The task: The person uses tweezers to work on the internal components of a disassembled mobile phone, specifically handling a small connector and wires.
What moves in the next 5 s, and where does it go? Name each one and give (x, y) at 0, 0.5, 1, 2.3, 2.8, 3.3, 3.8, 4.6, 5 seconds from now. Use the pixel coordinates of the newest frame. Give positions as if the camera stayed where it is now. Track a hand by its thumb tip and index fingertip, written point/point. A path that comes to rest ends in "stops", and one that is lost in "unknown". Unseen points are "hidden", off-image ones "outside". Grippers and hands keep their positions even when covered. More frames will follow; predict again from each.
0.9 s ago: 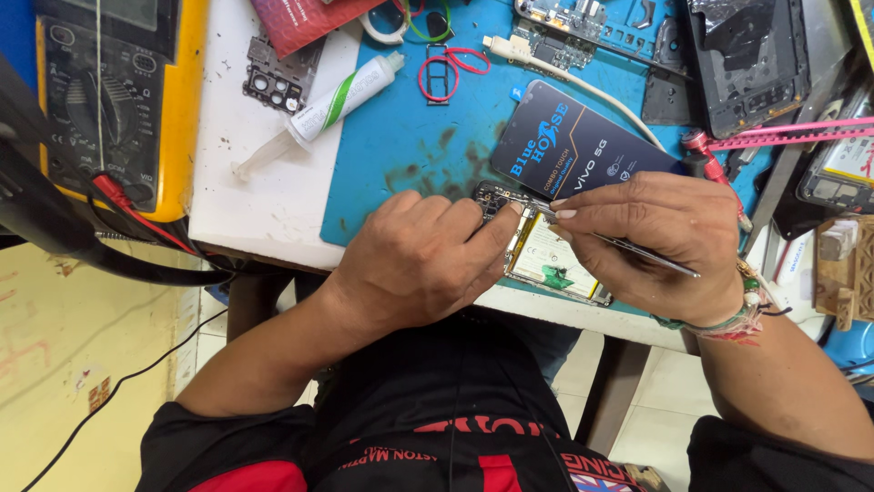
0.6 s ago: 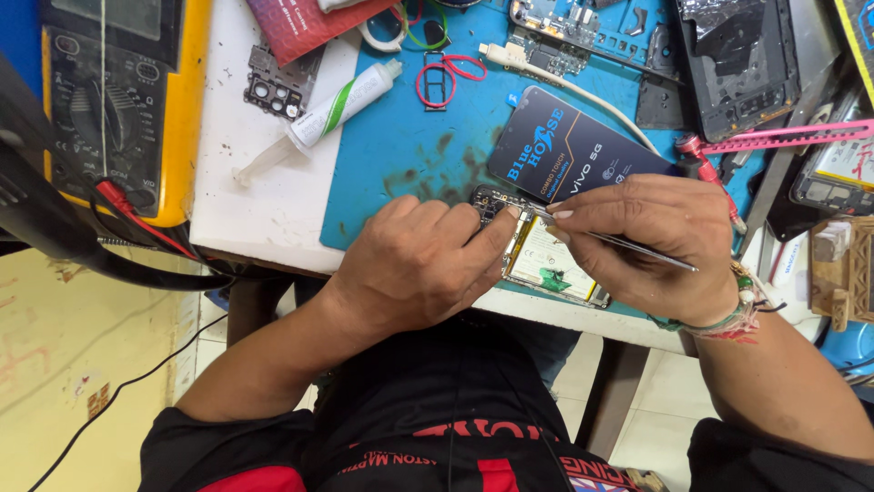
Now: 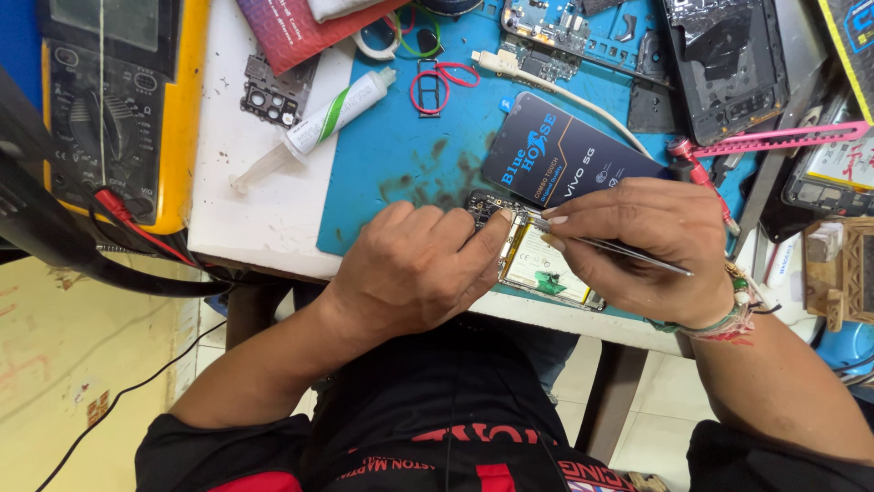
metal tweezers: (609, 245) (608, 237) (604, 243) (603, 245) (602, 250) (605, 249) (606, 241) (601, 238) (626, 235)
right hand: (568, 242)/(561, 222) (568, 230)/(567, 211) (566, 238)/(557, 218) (561, 236)/(555, 219) (563, 239)/(554, 222) (563, 240)/(557, 226) (562, 239)/(558, 219) (560, 234)/(557, 218) (580, 227)/(580, 204)

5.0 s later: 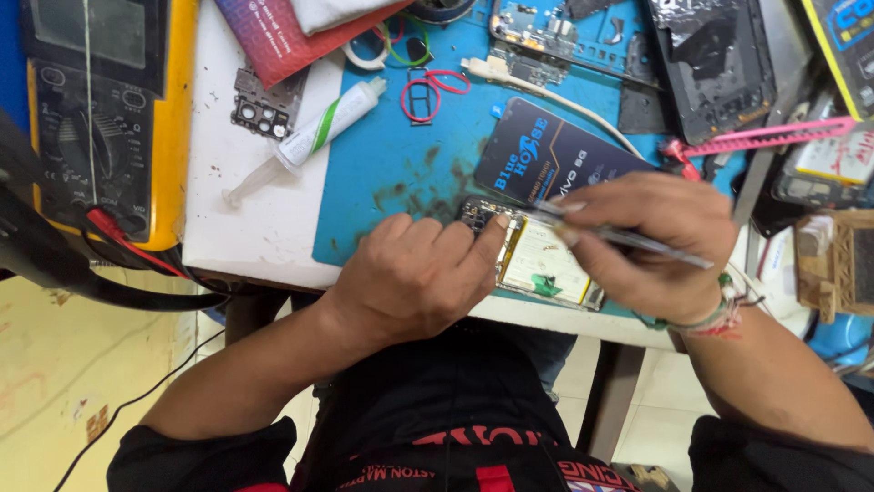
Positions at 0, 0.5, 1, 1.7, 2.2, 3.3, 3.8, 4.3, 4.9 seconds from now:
metal tweezers: (621, 236) (715, 198) (618, 284) (592, 269) (583, 269) (581, 272) (578, 272) (589, 274) (586, 275)
left hand: (489, 257)/(497, 216) (491, 271)/(501, 234) (496, 273)/(505, 234) (491, 262)/(499, 222) stops
right hand: (576, 230)/(575, 208) (808, 185)/(750, 185) (580, 275)/(592, 247) (557, 265)/(567, 241) (551, 264)/(561, 243) (550, 260)/(561, 244) (549, 257)/(557, 247) (561, 257)/(569, 246) (556, 259)/(566, 247)

